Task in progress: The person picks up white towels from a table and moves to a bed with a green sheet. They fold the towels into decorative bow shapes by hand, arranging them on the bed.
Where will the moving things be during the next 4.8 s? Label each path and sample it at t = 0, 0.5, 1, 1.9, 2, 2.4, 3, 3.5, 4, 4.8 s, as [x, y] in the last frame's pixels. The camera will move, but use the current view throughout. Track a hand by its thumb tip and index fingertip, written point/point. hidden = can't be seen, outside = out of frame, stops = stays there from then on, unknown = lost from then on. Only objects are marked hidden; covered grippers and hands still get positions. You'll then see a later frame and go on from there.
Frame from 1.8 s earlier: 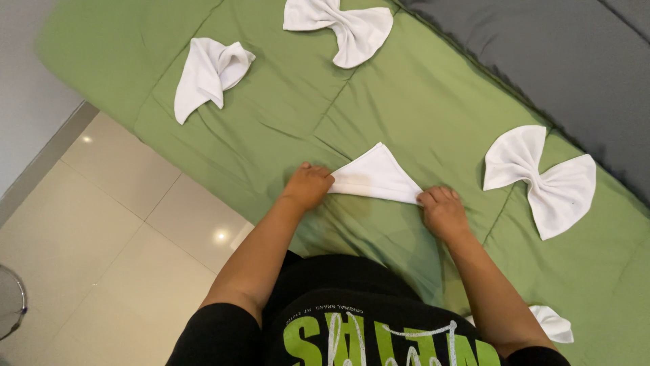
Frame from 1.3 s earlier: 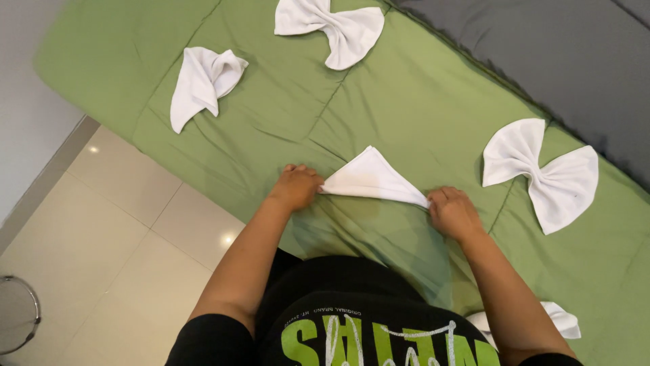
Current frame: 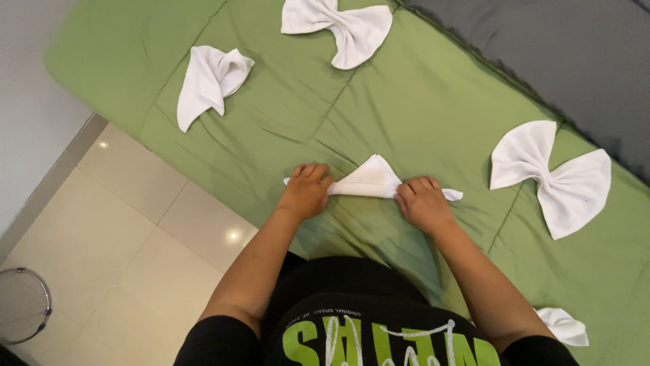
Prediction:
small white towel: [370, 182] [367, 191] [381, 178] [388, 212] [396, 218] [453, 212] [557, 163] [588, 147] stops
small white towel: [559, 327] [559, 327] [559, 327] [559, 327] [559, 327] [559, 327] [559, 327] [559, 327] [559, 327] [401, 239]
left hand: [324, 196]/[330, 184] [364, 204]/[368, 203] [375, 179]/[374, 168] [377, 202]/[390, 202] [382, 206]/[393, 207] [437, 195]/[439, 197] [523, 153]/[509, 133] [531, 145]/[547, 127] [497, 151]/[504, 135] [374, 201]/[376, 190]
right hand: [398, 198]/[401, 191] [397, 194]/[397, 187] [390, 209]/[388, 211] [392, 208]/[390, 200] [398, 210]/[402, 205] [441, 211]/[442, 202] [532, 168]/[531, 168] [548, 157]/[555, 170] [593, 252]/[598, 257] [368, 227]/[383, 200]

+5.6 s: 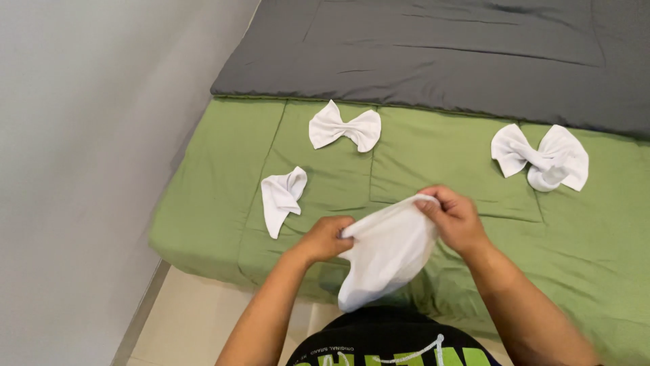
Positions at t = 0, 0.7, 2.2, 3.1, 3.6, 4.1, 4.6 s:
small white towel: [388, 249] [463, 164] [395, 247] [392, 246] stops
left hand: [354, 241]/[351, 234] [388, 163]/[389, 159] [347, 276]/[343, 268] [345, 276]/[356, 261] [346, 277]/[353, 271] [349, 271]/[351, 267] [352, 270]/[354, 268]
right hand: [421, 203]/[416, 200] [552, 149]/[553, 146] [393, 207]/[395, 202] [448, 252]/[445, 227] [442, 249]/[435, 246] [437, 249]/[438, 244] [432, 249]/[435, 247]

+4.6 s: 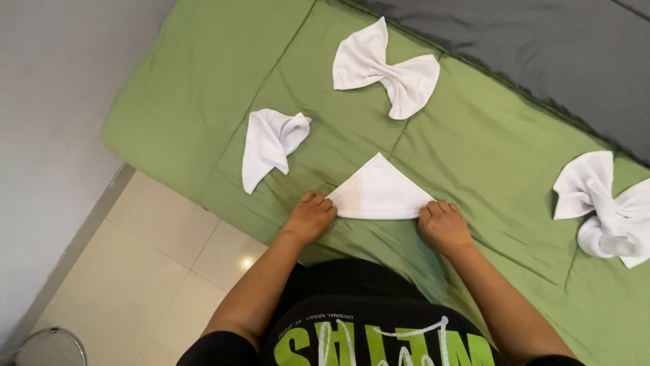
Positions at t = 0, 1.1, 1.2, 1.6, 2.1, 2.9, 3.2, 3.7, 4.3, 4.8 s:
small white towel: [379, 193] [373, 183] [374, 182] [376, 181] [376, 179] [363, 167] [363, 180] [366, 191] [377, 72] [370, 47]
left hand: [328, 216]/[331, 213] [323, 198]/[329, 193] [325, 194]/[328, 189] [339, 195]/[349, 187] [349, 191]/[354, 183] [336, 167]/[347, 162] [349, 176]/[359, 175] [364, 187]/[364, 201] [375, 82]/[367, 79] [364, 70]/[371, 60]
right hand: [422, 217]/[427, 217] [417, 199]/[414, 192] [417, 192]/[417, 185] [413, 193]/[411, 187] [390, 206]/[393, 211] [388, 177]/[377, 167] [392, 176]/[379, 166] [371, 197]/[363, 184] [383, 91]/[387, 97] [389, 68]/[408, 67]

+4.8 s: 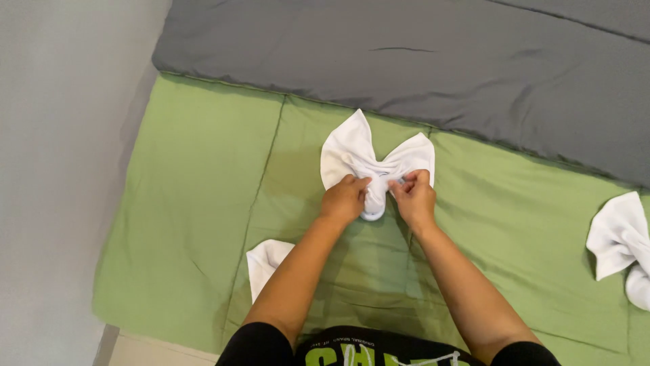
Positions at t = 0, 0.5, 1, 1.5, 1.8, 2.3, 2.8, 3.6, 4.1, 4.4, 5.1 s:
small white towel: [374, 191] [365, 254] stops
small white towel: [266, 263] [289, 270] [359, 303] [355, 305] [356, 307] [395, 348] [447, 321] [419, 290] [392, 291] stops
left hand: [365, 192]/[370, 180] [283, 275]/[275, 261] [352, 349]/[344, 313] [351, 337]/[353, 301] [360, 319]/[354, 309] outside/[384, 346] [400, 339]/[413, 324] [339, 328]/[346, 321] [324, 346]/[322, 337] [324, 344]/[316, 339] [333, 338]/[327, 322]
right hand: [390, 183]/[411, 179] [396, 278]/[401, 271] [371, 348]/[366, 332] [369, 316]/[375, 294] [364, 319]/[366, 307] outside/[406, 364] [479, 359]/[466, 332] outside [399, 268]/[402, 258] [419, 277]/[426, 262] [485, 317]/[494, 307]

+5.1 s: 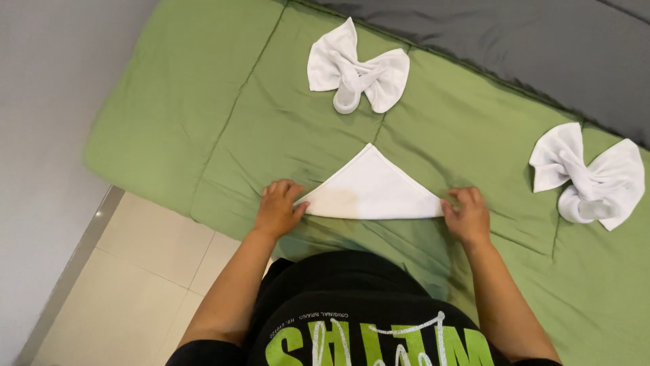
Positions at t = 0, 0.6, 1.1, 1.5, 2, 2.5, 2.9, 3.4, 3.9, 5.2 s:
small white towel: [371, 189] [364, 190] [365, 188] [365, 186] [365, 189] [362, 188] [362, 186] [362, 185] [364, 179] [362, 172]
left hand: [307, 207]/[303, 193] [312, 213]/[317, 208] [312, 208]/[313, 204] [312, 213]/[315, 210] [310, 207]/[313, 203] [317, 215]/[316, 211] [310, 203]/[313, 200] [318, 208]/[320, 203] [315, 189]/[318, 187] [360, 176]/[359, 175]
right hand: [446, 203]/[455, 193] [418, 215]/[416, 211] [418, 212]/[424, 208] [420, 215]/[416, 210] [425, 209]/[424, 203] [411, 216]/[410, 208] [421, 206]/[418, 199] [411, 211]/[406, 202] [413, 193]/[411, 185] [381, 192]/[388, 192]

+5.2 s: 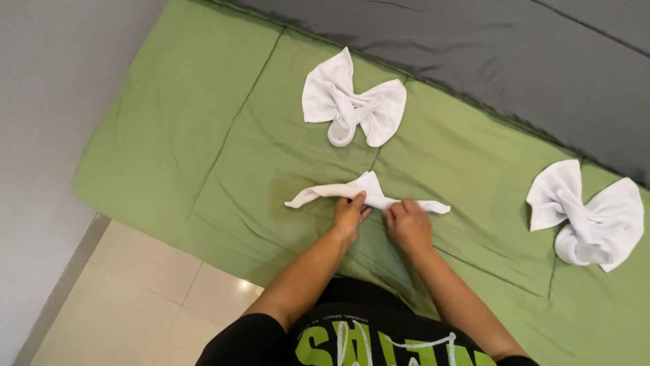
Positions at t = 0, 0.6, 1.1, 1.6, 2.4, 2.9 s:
small white towel: [366, 192] [399, 204] [411, 217] [481, 137] [474, 112] [474, 112]
left hand: [364, 193]/[362, 191] [369, 192]/[382, 189] [400, 208]/[402, 220] [470, 137]/[465, 134] [433, 166]/[438, 142] [339, 215]/[343, 184]
right hand: [384, 211]/[391, 212] [425, 203]/[411, 193] [413, 213]/[402, 201] [475, 142]/[481, 136] [475, 157]/[482, 149] [405, 182]/[423, 160]

